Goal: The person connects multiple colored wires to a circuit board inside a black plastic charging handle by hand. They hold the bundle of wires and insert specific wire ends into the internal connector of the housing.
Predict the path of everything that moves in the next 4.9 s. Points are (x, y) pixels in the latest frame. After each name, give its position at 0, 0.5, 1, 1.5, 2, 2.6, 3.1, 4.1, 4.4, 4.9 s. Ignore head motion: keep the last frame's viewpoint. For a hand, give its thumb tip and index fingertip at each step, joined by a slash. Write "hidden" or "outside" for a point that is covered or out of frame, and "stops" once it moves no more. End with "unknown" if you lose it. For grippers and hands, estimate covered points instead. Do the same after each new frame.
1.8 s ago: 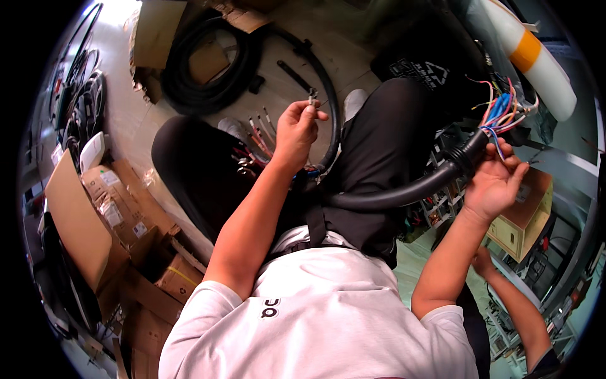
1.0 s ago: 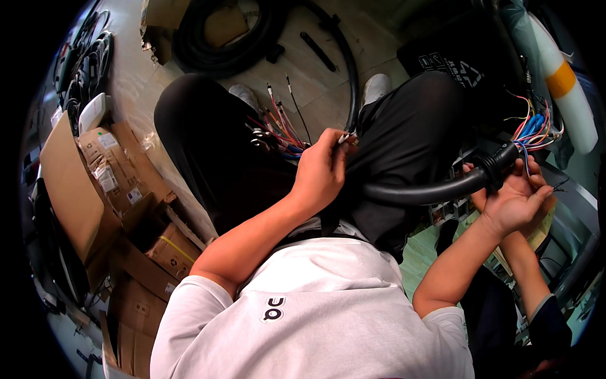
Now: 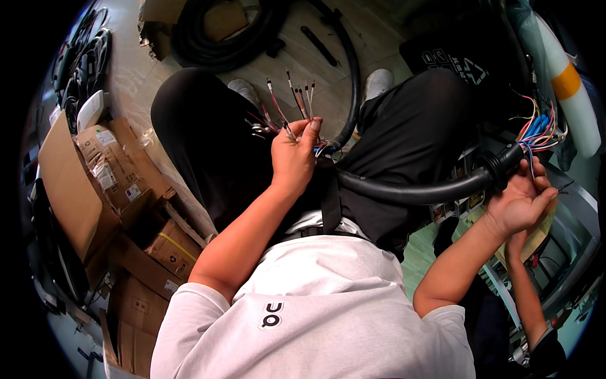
left hand: (319, 122)/(321, 123) (322, 108)/(327, 107) (326, 111)/(326, 105) (322, 105)/(320, 106) (318, 107)/(314, 110) (324, 118)/(320, 113) (324, 115)/(322, 108) (310, 118)/(307, 116) (307, 114)/(305, 120) (314, 109)/(317, 110)
right hand: (553, 194)/(538, 180) (554, 194)/(540, 180) (556, 193)/(541, 180) (556, 195)/(541, 181) (556, 196)/(540, 180) (555, 196)/(539, 182) (553, 196)/(539, 181) (539, 202)/(518, 180) (537, 197)/(515, 180) (549, 195)/(526, 190)

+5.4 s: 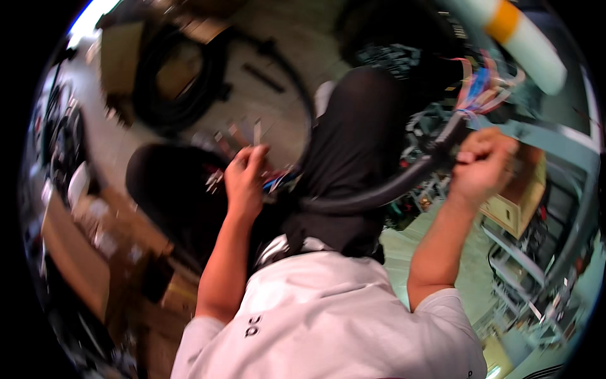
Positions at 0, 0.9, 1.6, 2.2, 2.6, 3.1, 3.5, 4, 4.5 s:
right hand: (514, 140)/(487, 145) (461, 81)/(462, 84) (497, 111)/(487, 104) (490, 124)/(481, 116) (479, 126)/(478, 118) (492, 125)/(485, 114) (495, 124)/(484, 112) (499, 124)/(485, 112) (501, 122)/(486, 110)

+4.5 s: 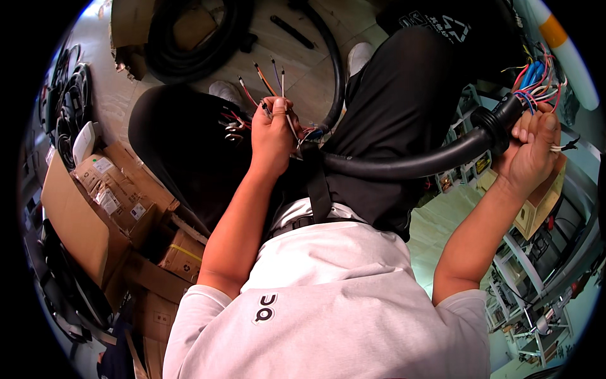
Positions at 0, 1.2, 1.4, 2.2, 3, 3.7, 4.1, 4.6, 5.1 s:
right hand: (552, 118)/(538, 103) (555, 125)/(539, 112) (554, 123)/(538, 112) (543, 70)/(533, 75) (552, 84)/(539, 77) (539, 81)/(529, 79) (548, 83)/(531, 75) (554, 120)/(543, 119) (523, 121)/(531, 117)

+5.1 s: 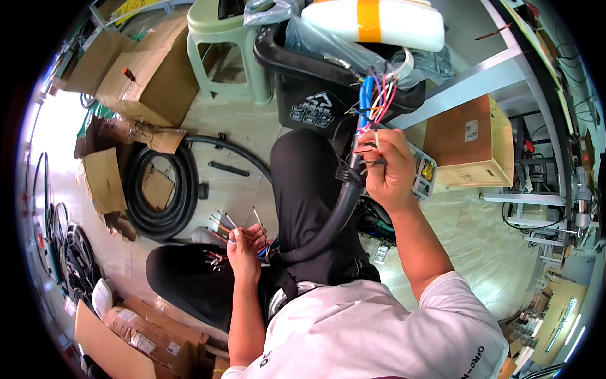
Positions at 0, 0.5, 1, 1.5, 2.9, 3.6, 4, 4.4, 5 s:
thick black cable with colored wires: (337, 218) (340, 214) (341, 214) (341, 214) (354, 198) (361, 210) (368, 215) (356, 223) (353, 226)
black plastic charging handle: hidden hidden hidden hidden (586, 112) hidden hidden (473, 154) (471, 197)
left hand: (237, 228)/(247, 231) (236, 228)/(247, 230) (236, 227)/(247, 231) (237, 227)/(248, 231) (385, 123)/(384, 127) (393, 132)/(389, 138) (396, 130)/(395, 132) (378, 137)/(388, 137) (381, 138)/(390, 145)
right hand: (359, 149)/(366, 137) (362, 134)/(372, 97) (375, 127)/(383, 89) (390, 117)/(378, 76) (580, 120)/(578, 119) (581, 106)/(581, 119) unknown

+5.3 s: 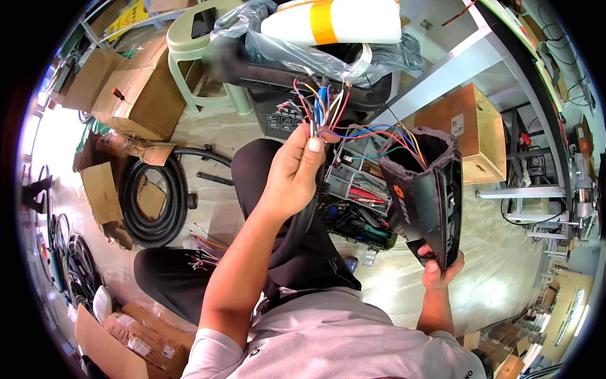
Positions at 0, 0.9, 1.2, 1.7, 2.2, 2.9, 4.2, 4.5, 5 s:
black plastic charging handle: (424, 194) (447, 198) (447, 202) (427, 202) (435, 195) (435, 195) (439, 190) (440, 192) (433, 194)
left hand: (319, 137)/(335, 139) (330, 144)/(338, 156) (324, 141)/(335, 152) (346, 143)/(345, 138) (342, 142)/(341, 143) (342, 139)/(341, 141) (314, 115)/(348, 112) (341, 127)/(348, 112) (359, 133)/(354, 129)
right hand: (431, 265)/(431, 244) (431, 265)/(460, 237) (426, 268)/(461, 246) (418, 268)/(433, 242) (425, 261)/(427, 243) (426, 258)/(425, 243) (432, 257)/(427, 242) (431, 257)/(427, 243) (425, 260)/(425, 242)

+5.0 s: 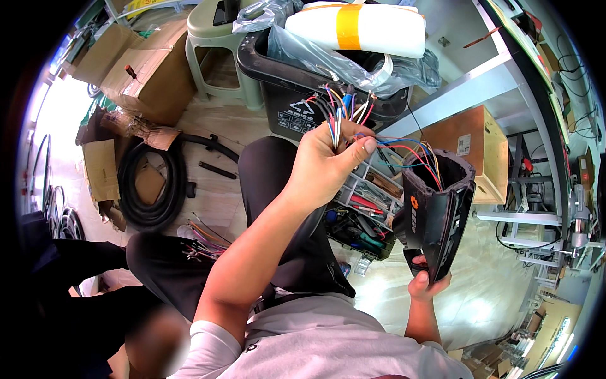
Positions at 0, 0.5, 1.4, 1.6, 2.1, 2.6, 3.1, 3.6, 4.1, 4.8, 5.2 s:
black plastic charging handle: (437, 210) (438, 208) (437, 205) (436, 205) (432, 205) (426, 204) (436, 204) (455, 197) (452, 196) (447, 199) (445, 197)
left hand: (374, 143)/(369, 138) (369, 141)/(364, 141) (367, 142)/(363, 141) (366, 140)/(364, 141) (355, 136)/(356, 135) (351, 129)/(353, 123) (332, 129)/(347, 111) (339, 128)/(342, 132) (313, 117)/(325, 122) (297, 111)/(303, 116) (304, 115)/(317, 123)
right hand: (422, 273)/(423, 256) (424, 271)/(423, 255) (425, 270)/(423, 254) (424, 271)/(423, 254) (422, 270)/(420, 254) (418, 269)/(415, 256) (425, 268)/(420, 253) (444, 257)/(433, 246) (444, 254)/(432, 246) (440, 255)/(429, 245) (439, 257)/(428, 246)

